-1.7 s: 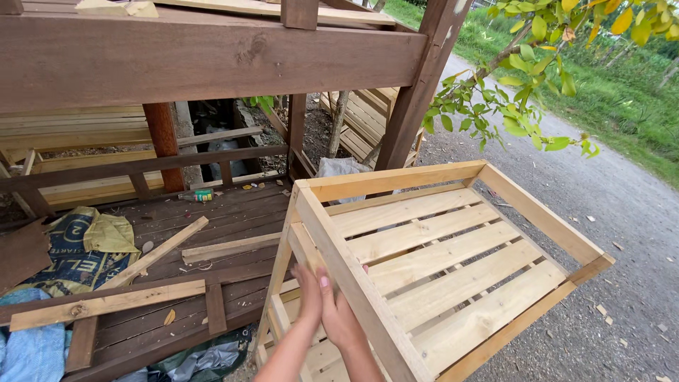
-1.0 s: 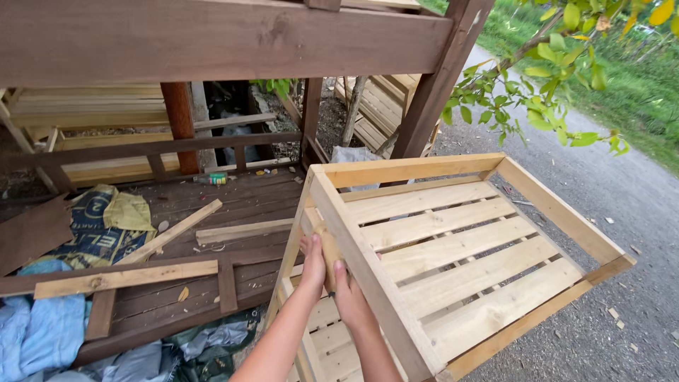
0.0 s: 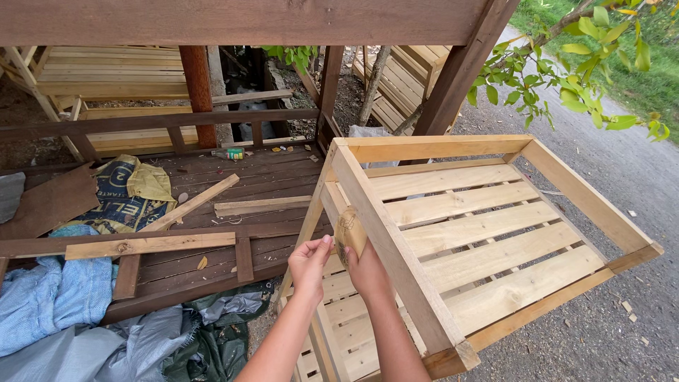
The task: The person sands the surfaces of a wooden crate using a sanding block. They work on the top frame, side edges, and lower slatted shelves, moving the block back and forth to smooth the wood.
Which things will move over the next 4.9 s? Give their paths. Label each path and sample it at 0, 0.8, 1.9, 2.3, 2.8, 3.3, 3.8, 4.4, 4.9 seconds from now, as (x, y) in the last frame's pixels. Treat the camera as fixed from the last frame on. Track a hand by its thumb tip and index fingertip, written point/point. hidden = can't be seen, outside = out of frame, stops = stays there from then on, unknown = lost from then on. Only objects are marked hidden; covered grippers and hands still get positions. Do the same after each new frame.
worn sandpaper sheet, black with tan back: (349, 232) (330, 226) (323, 235) (318, 239) (385, 273) (528, 290) (527, 281) (487, 270) (505, 299)
slatted light wooden shelf rack: (456, 257) (456, 257) (456, 257) (456, 257) (456, 257) (456, 257) (449, 257) (418, 252) (435, 276)
left hand: (325, 238)/(328, 242) (336, 235)/(346, 238) (326, 237)/(339, 237) (314, 230)/(329, 226) (379, 286)/(371, 275) (481, 299)/(479, 288) (468, 304)/(449, 301) (449, 310)/(422, 292) (466, 345)/(442, 331)
right hand: (348, 248)/(366, 232) (362, 247)/(362, 245) (359, 248)/(360, 244) (347, 292)/(362, 257) (410, 348)/(392, 297) (530, 305)/(528, 290) (529, 296)/(528, 285) (491, 274)/(475, 267) (504, 306)/(486, 298)

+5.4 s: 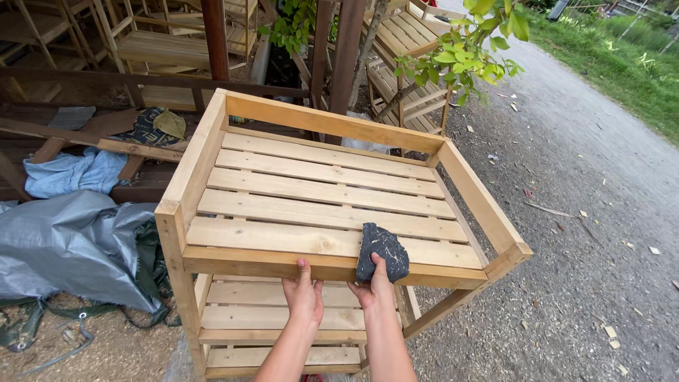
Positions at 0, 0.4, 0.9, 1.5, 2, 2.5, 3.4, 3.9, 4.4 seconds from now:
worn sandpaper sheet, black with tan back: (382, 254) (380, 231) (377, 182) (393, 172) (350, 202) (287, 252) (380, 254) (322, 239) (301, 233)
slatted light wooden shelf rack: (327, 239) (329, 221) (326, 190) (324, 189) (311, 209) stops
left hand: (303, 261)/(298, 260) (305, 230)/(298, 230) (303, 150)/(298, 166) (296, 130)/(301, 138) (298, 186)/(291, 181) (247, 246)/(249, 238) (255, 254)/(246, 241) (263, 253)/(256, 239) (267, 253)/(261, 241)
right hand: (374, 255)/(368, 255) (373, 228)/(370, 233) (376, 187)/(378, 193) (392, 176)/(397, 168) (349, 204)/(350, 199) (268, 266)/(279, 253) (361, 258)/(364, 256) (315, 245)/(308, 238) (290, 244)/(292, 234)

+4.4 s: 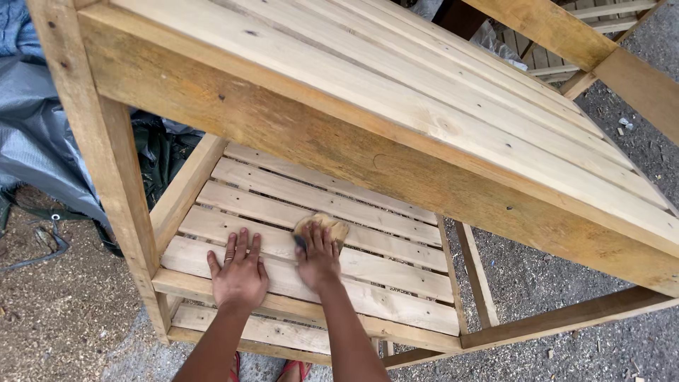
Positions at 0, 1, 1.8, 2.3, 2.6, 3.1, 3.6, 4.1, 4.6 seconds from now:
worn sandpaper sheet, black with tan back: (320, 232) (305, 257) (305, 236) (355, 247) (379, 267) (339, 244) (333, 255) (329, 239) (323, 246)
right hand: (299, 252)/(307, 228) (282, 292)/(283, 263) (277, 261)/(279, 239) (324, 265)/(330, 240) (359, 282)/(358, 259) (320, 273)/(325, 253) (317, 274)/(319, 253) (313, 270)/(318, 248) (307, 269)/(313, 247)

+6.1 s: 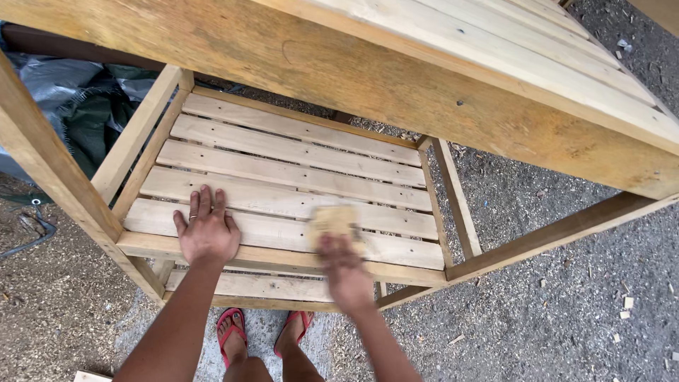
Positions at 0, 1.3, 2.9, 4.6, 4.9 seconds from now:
worn sandpaper sheet, black with tan back: (334, 228) (365, 225) (426, 212) (403, 138) (325, 106)
left hand: (228, 216)/(217, 187) (259, 223)/(246, 190) (262, 193)/(254, 167) (259, 169)/(245, 145) (259, 168)/(246, 144)
right hand: (335, 267)/(331, 243) (357, 260)/(361, 241) (395, 206)/(395, 195) (396, 131)/(393, 137) (336, 93)/(335, 89)

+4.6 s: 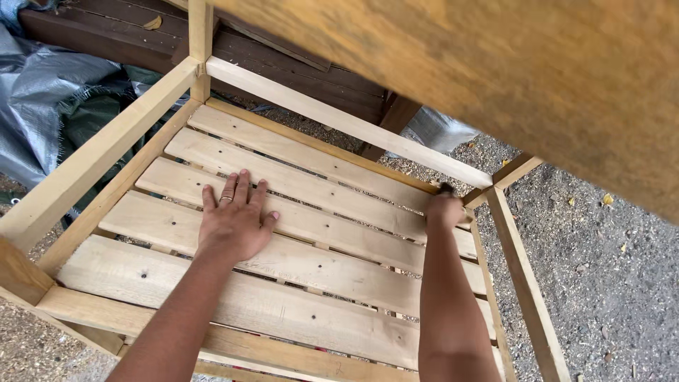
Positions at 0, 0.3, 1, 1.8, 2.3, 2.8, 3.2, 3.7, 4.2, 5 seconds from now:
worn sandpaper sheet, black with tan back: (446, 193) (359, 145) hidden hidden (416, 189) (295, 126) (232, 115) (243, 145) (257, 152) (283, 165)
left hand: (273, 213)/(261, 180) (273, 211)/(262, 179) (272, 214)/(257, 186) (273, 211)/(261, 178) (191, 189)/(156, 161) (181, 184)/(150, 166) (181, 183)/(155, 168) (184, 185)/(176, 174) (183, 183)/(164, 166) (180, 184)/(150, 165)
right hand: (438, 184)/(433, 190) (374, 132)/(373, 127) (425, 157)/(421, 145) (389, 182)/(390, 173) (393, 183)/(396, 170) (298, 133)/(278, 126) (208, 139)/(215, 122) (201, 151)/(209, 132) (198, 158)/(211, 141) (264, 182)/(257, 164)

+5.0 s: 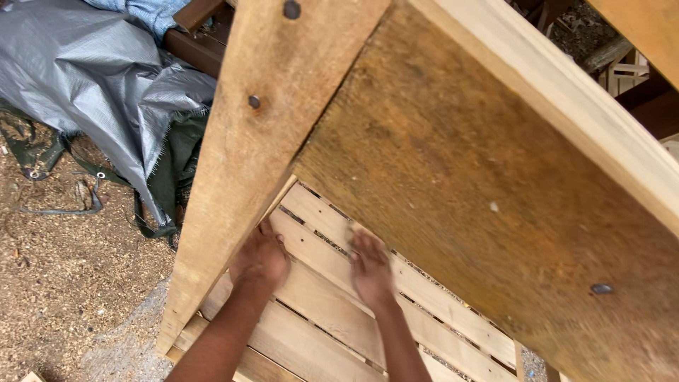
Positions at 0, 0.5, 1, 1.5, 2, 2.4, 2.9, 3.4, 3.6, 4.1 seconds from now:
worn sandpaper sheet, black with tan back: (363, 237) (361, 229) (360, 223) (378, 234) (339, 207) (339, 201) (339, 194) (339, 188) (297, 195) (308, 193)
left hand: (278, 235)/(258, 210) (280, 239)/(268, 228) (280, 236)/(271, 221) (281, 236)/(269, 227) (279, 234)/(264, 219) (283, 235)/(264, 216) (287, 234)/(266, 212) (285, 236)/(263, 213) (278, 231)/(256, 201) (225, 309)/(205, 300)
right hand: (343, 248)/(340, 228) (381, 270)/(380, 258) (341, 230)/(343, 215) (356, 242)/(359, 225) (327, 235)/(324, 214) (378, 223)/(380, 215) (360, 205)/(360, 200) (300, 196)/(299, 191) (283, 207)/(279, 191) (279, 222)/(274, 205)

